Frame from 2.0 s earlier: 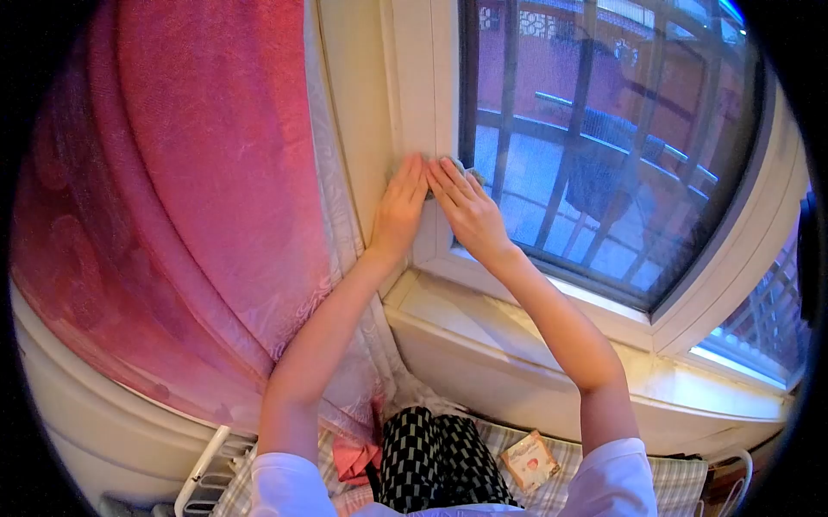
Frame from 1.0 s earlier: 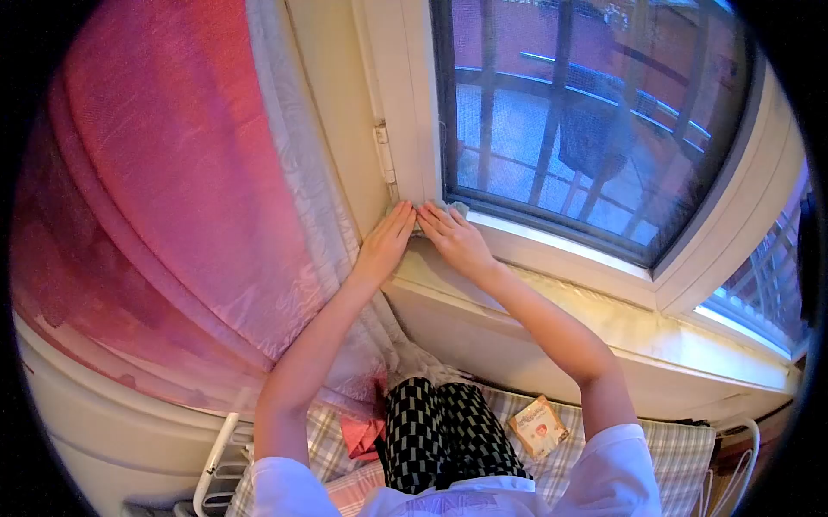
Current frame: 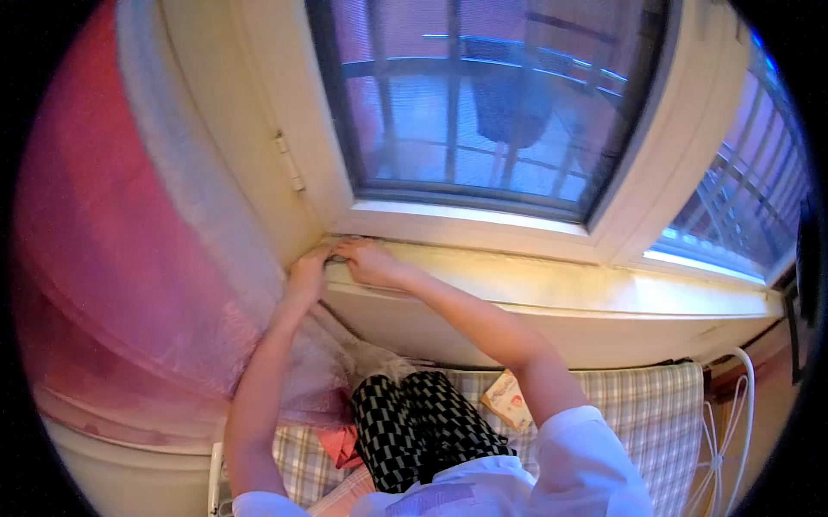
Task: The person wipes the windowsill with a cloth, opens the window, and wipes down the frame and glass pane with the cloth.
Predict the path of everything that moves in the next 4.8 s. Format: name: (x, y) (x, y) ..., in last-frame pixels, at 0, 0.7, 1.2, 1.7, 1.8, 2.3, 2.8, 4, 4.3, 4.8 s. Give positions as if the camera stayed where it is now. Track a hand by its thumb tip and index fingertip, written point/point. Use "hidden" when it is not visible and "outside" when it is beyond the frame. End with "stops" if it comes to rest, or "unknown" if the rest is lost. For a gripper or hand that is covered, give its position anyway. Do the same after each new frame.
green cleaning cloth: (336, 255) (350, 272) (351, 254) (339, 253) (338, 254) (345, 265) (358, 271) (358, 258) (378, 260) (405, 260)
left hand: (320, 262)/(331, 248) (334, 285)/(343, 268) (339, 257)/(346, 242) (322, 264)/(328, 241) (323, 266)/(327, 243) (331, 278)/(334, 256) (345, 282)/(350, 261) (341, 269)/(354, 247) (362, 269)/(376, 247) (391, 271)/(405, 250)
right hand: (351, 258)/(336, 250) (371, 285)/(354, 273) (372, 267)/(362, 249) (352, 261)/(341, 244) (353, 262)/(341, 247) (366, 275)/(347, 264) (376, 294)/(369, 272) (352, 292)/(360, 259) (372, 294)/(380, 260) (404, 297)/(412, 265)

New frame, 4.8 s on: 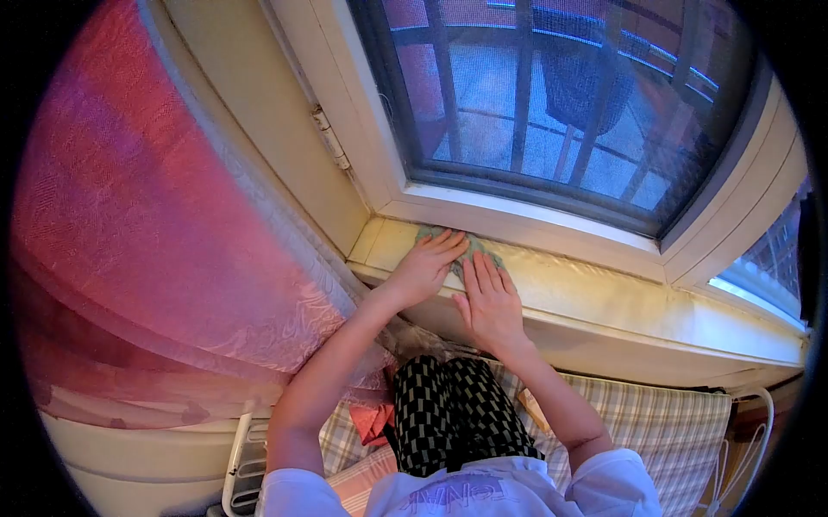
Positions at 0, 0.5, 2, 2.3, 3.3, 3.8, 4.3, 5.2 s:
green cleaning cloth: (462, 253) (495, 259) (392, 255) (397, 255) (473, 259) (528, 272) (563, 280) (517, 269)
left hand: (445, 263)/(464, 240) (479, 271)/(498, 249) (370, 271)/(379, 246) (377, 272)/(387, 249) (458, 276)/(474, 252) (512, 286)/(527, 263) (548, 292)/(563, 267) (501, 283)/(510, 254)
right hand: (456, 295)/(469, 260) (491, 302)/(504, 268) (392, 278)/(385, 259) (404, 287)/(396, 263) (480, 298)/(484, 274) (533, 308)/(538, 286) (567, 314)/(573, 293) (513, 301)/(522, 276)

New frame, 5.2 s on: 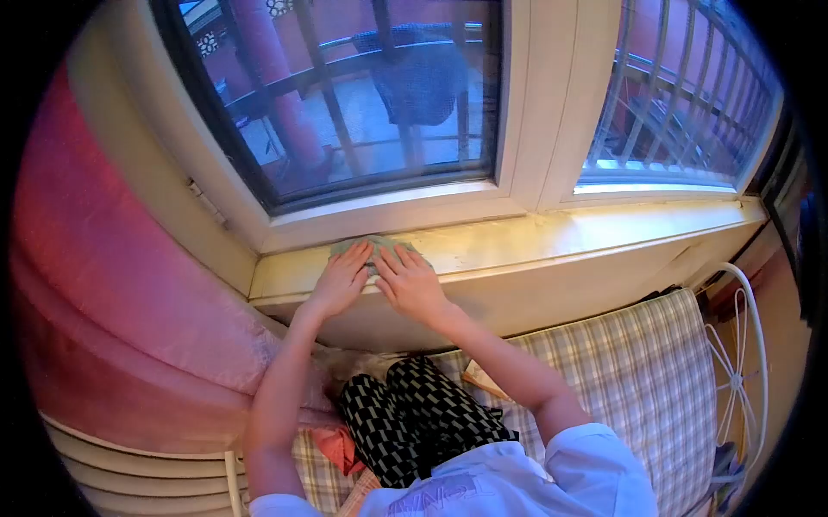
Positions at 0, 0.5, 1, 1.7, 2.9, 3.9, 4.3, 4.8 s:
green cleaning cloth: (374, 253) (412, 247) (443, 243) (501, 233) (465, 243) (526, 231) (547, 230) (547, 233)
left hand: (366, 270)/(368, 245) (404, 263)/(408, 237) (431, 258)/(435, 233) (495, 250)/(498, 225) (456, 265)/(458, 237) (519, 245)/(519, 219) (541, 243)/(541, 217) (543, 244)/(542, 216)
right hand: (378, 280)/(378, 256) (418, 273)/(421, 249) (451, 267)/(452, 246) (516, 253)/(513, 235) (469, 265)/(472, 240) (531, 249)/(535, 227) (553, 245)/(555, 224) (547, 243)/(554, 221)

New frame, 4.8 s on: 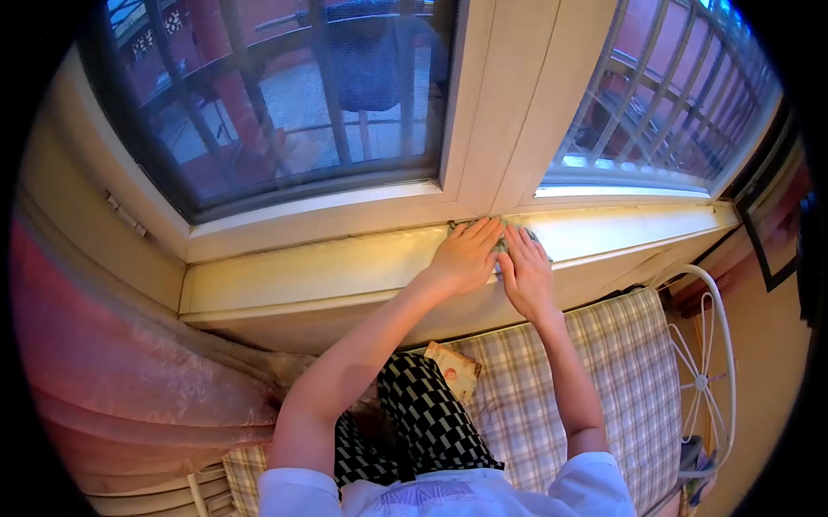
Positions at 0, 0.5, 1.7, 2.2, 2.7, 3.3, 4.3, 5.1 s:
green cleaning cloth: (501, 243) (440, 257) (327, 273) (379, 255) (463, 242) (521, 235) (573, 228) (567, 237)
left hand: (495, 255)/(496, 223) (433, 279)/(436, 244) (323, 296)/(318, 261) (369, 275)/(365, 243) (455, 265)/(452, 233) (512, 256)/(514, 230) (568, 240)/(569, 219) (559, 251)/(562, 227)
right hand: (500, 256)/(509, 230) (441, 284)/(449, 252) (346, 287)/(338, 261) (401, 261)/(392, 237) (484, 248)/(474, 229) (541, 240)/(530, 221) (588, 232)/(582, 215) (573, 247)/(574, 232)

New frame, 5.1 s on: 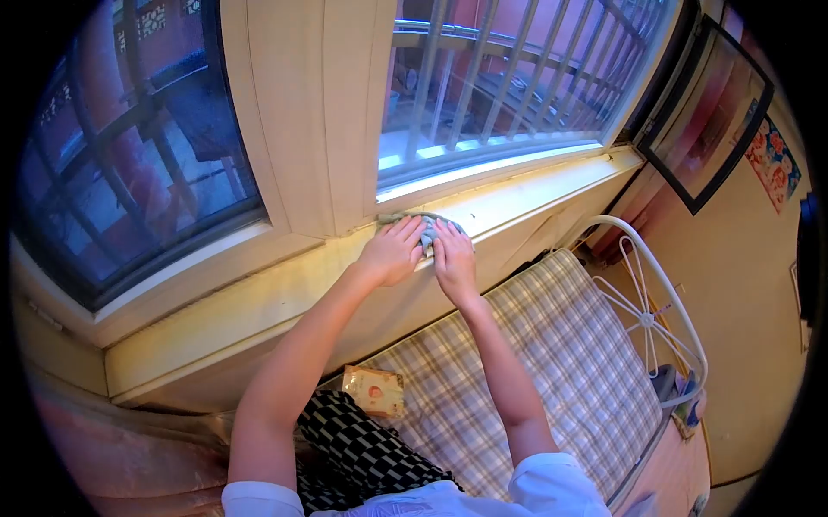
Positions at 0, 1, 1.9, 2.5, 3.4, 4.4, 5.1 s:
green cleaning cloth: (427, 233) (458, 221) (451, 217) (414, 234) (409, 241) (472, 213) (458, 229)
left hand: (420, 250)/(420, 224) (454, 236)/(458, 209) (448, 226)/(450, 205) (407, 245)/(409, 219) (404, 259)/(403, 229) (472, 225)/(465, 202) (456, 248)/(456, 221)
right hand: (435, 241)/(435, 225) (471, 233)/(471, 215) (458, 224)/(460, 207) (420, 242)/(419, 223) (431, 246)/(421, 229) (484, 218)/(479, 204) (467, 243)/(467, 225)

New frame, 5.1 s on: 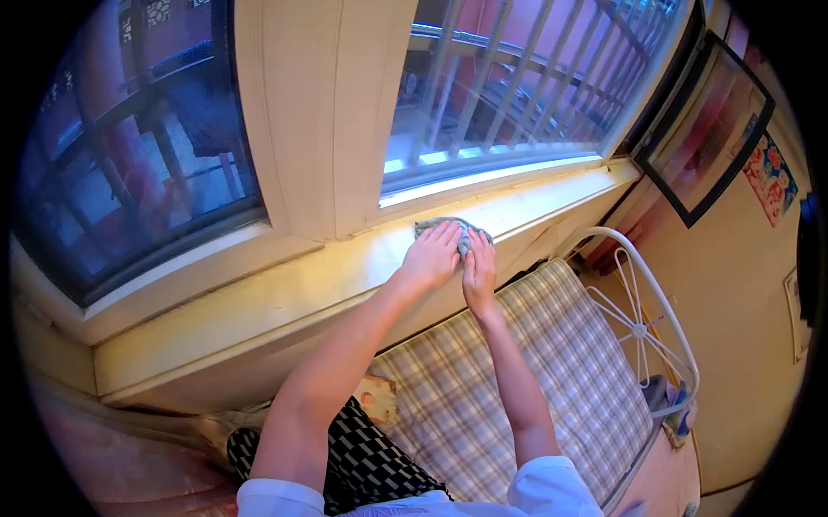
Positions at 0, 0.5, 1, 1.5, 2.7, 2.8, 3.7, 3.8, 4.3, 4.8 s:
green cleaning cloth: (459, 237) (427, 252) (392, 267) (354, 280) (322, 285) (311, 289) (244, 320) (243, 320) (270, 309) (271, 307)
left hand: (457, 256)/(458, 229) (420, 272)/(426, 244) unknown
right hand: (469, 251)/(469, 233) (440, 266)/(437, 245) (409, 278)/(405, 257) (371, 297)/(363, 274) (337, 305)/(329, 280) (326, 310)/(318, 285) (258, 341)/(248, 313) (259, 342)/(248, 313) (292, 332)/(279, 304) unknown

